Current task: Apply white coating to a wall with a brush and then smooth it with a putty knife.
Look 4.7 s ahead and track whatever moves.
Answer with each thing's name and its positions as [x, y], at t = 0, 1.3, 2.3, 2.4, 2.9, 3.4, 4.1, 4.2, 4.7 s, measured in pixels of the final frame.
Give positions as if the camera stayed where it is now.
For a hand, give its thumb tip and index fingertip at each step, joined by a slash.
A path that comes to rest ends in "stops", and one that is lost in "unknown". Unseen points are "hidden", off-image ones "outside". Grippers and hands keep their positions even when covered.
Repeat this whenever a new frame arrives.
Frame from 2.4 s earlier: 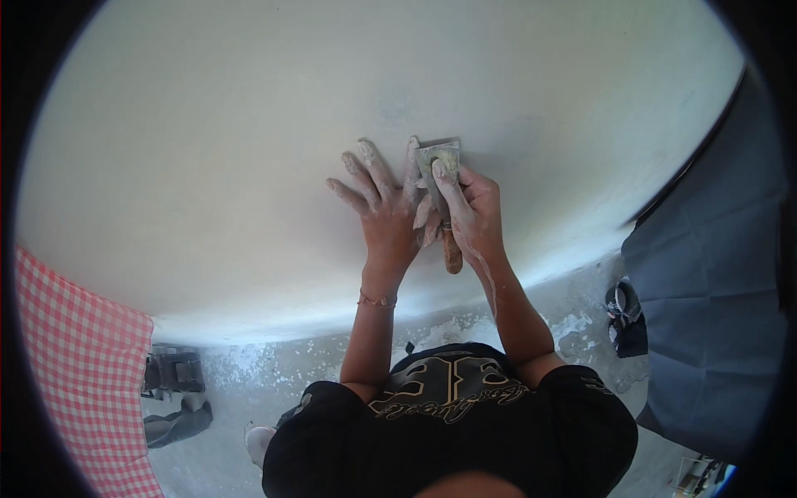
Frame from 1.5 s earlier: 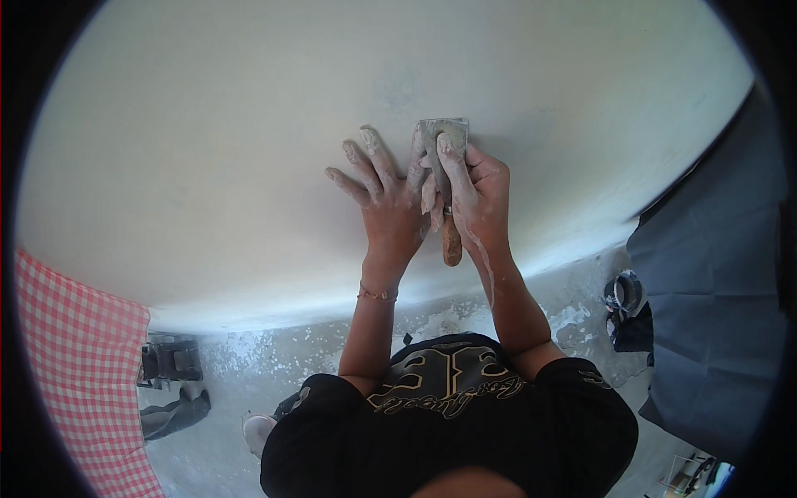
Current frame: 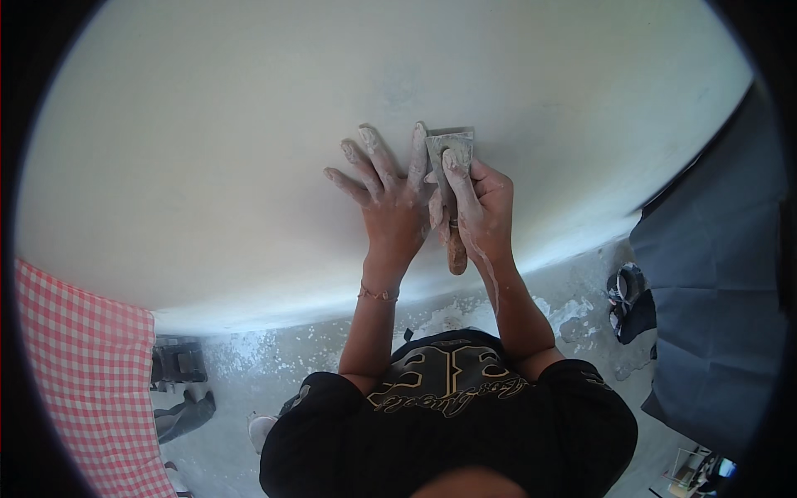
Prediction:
wooden-handled putty knife: [451, 195] [447, 186] [440, 178] [443, 179] [435, 185] [436, 191] [468, 196] [478, 198] [498, 184]
right hand: [451, 157]/[431, 177] [448, 143]/[426, 164] [441, 134]/[421, 154] [442, 138]/[423, 158] [435, 146]/[415, 166] [437, 146]/[418, 166] [469, 154]/[451, 174] [478, 156]/[461, 176] [498, 140]/[481, 160]

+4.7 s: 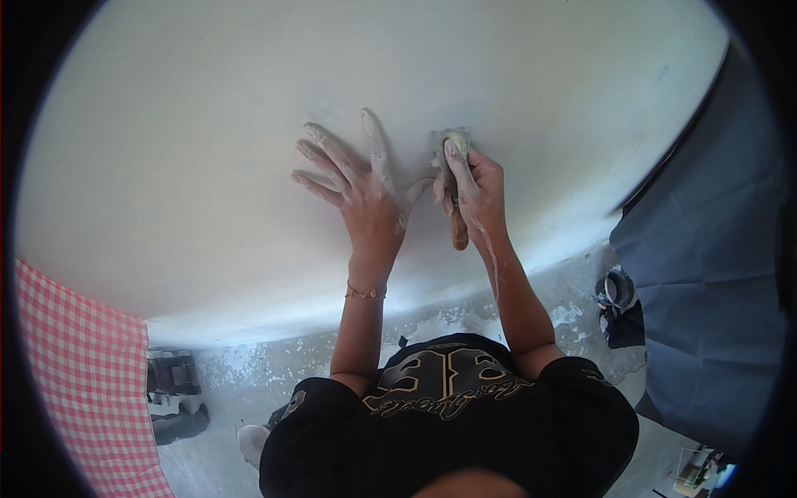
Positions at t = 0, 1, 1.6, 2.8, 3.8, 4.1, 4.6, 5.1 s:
wooden-handled putty knife: [451, 184] [471, 149] [459, 152] [471, 162] stops
right hand: [448, 144]/[434, 164] [470, 109]/[449, 129] [457, 109]/[438, 133] [468, 120]/[453, 145] [464, 127]/[452, 156] stops

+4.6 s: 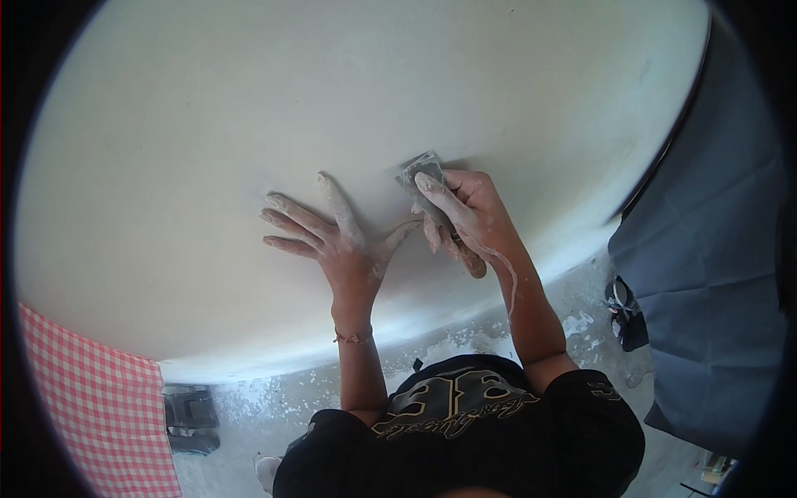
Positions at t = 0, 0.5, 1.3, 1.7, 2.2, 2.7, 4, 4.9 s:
wooden-handled putty knife: [438, 212] [434, 217] [434, 219] [428, 220] [424, 222] [432, 233] [435, 215] [438, 205]
right hand: [422, 175]/[416, 208] [423, 178]/[415, 211] [423, 179]/[413, 206] [417, 182]/[401, 200] [411, 194]/[395, 201] [430, 230]/[410, 240] [435, 198]/[421, 230] [438, 191]/[422, 225]

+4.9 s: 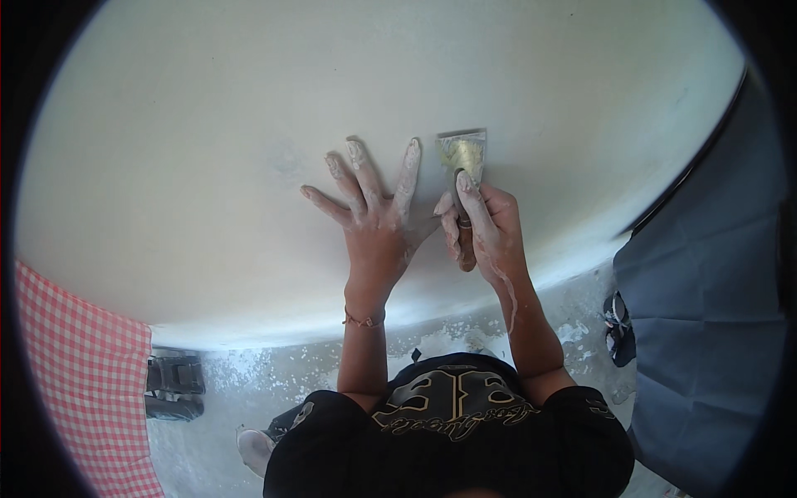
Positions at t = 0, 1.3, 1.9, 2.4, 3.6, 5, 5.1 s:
wooden-handled putty knife: [460, 194] [460, 214] [457, 201] [462, 205] [464, 194] [481, 192] [493, 201]
left hand: [432, 206]/[413, 147] [439, 207]/[415, 148] [435, 204]/[429, 148] [434, 203]/[429, 147] [445, 209]/[421, 143] stops
right hand: [461, 180]/[440, 214] [464, 192]/[447, 226] [456, 178]/[440, 213] [454, 227]/[440, 235] [452, 221]/[467, 176] [463, 227]/[481, 174] [467, 236]/[492, 184]

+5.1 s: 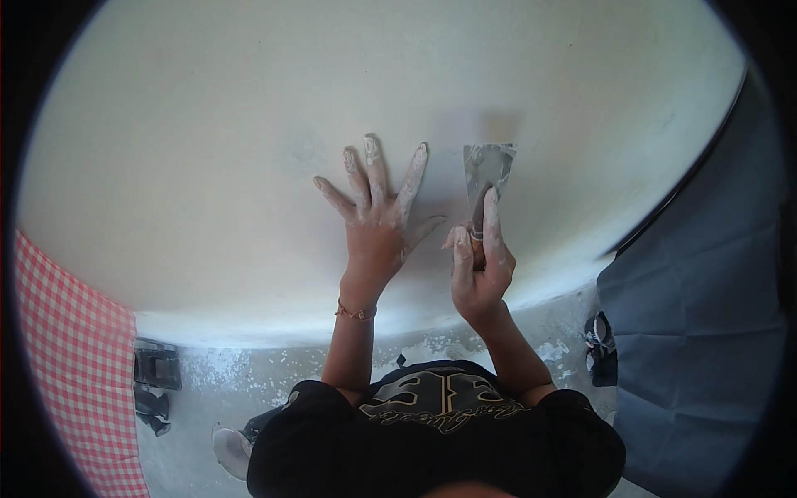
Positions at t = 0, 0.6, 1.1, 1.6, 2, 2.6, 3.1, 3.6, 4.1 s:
wooden-handled putty knife: [481, 205] [448, 201] [464, 196] [472, 166] [489, 179] [486, 189] [499, 203] [474, 192] [488, 195]
left hand: [437, 213]/[421, 149] [425, 214]/[419, 156] [435, 212]/[418, 150] [436, 211]/[413, 149] [442, 214]/[411, 154] [458, 206]/[438, 156] [476, 207]/[450, 153] [455, 205]/[417, 153] [465, 209]/[420, 155]
right hand: [456, 236]/[481, 190] [439, 232]/[446, 192] [456, 225]/[467, 182] [466, 198]/[475, 152] [478, 206]/[499, 167] [483, 211]/[490, 170] [495, 220]/[501, 183] [470, 210]/[477, 167] [483, 212]/[493, 171]

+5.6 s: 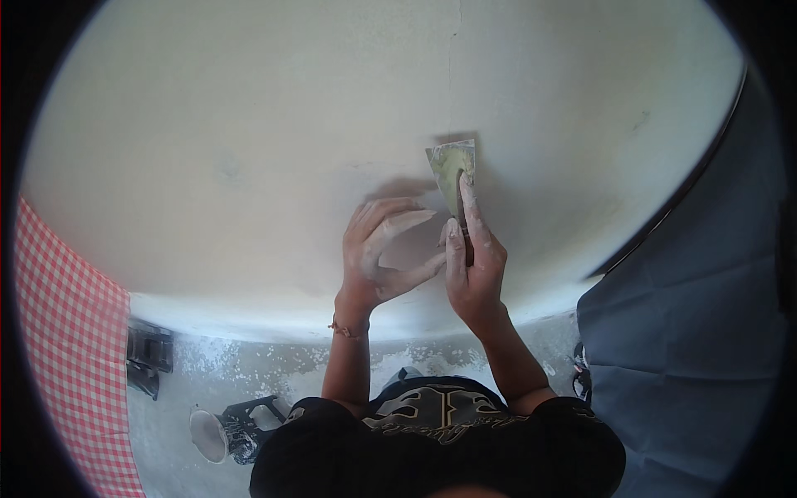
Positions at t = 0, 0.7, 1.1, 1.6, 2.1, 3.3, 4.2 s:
wooden-handled putty knife: [457, 202] [464, 196] [470, 179] [498, 165] [505, 181] [490, 188] [483, 230]
left hand: [440, 255]/[423, 211] [281, 210]/[386, 149] [288, 215]/[393, 181] [293, 213]/[419, 190] [300, 216]/[431, 204] [306, 209]/[434, 197] [331, 206]/[459, 202]
right hand: [454, 224]/[466, 178] [458, 219]/[475, 177] [469, 205]/[484, 157] [485, 185]/[503, 143] [493, 200]/[515, 161] [479, 207]/[501, 167] [475, 238]/[490, 205]

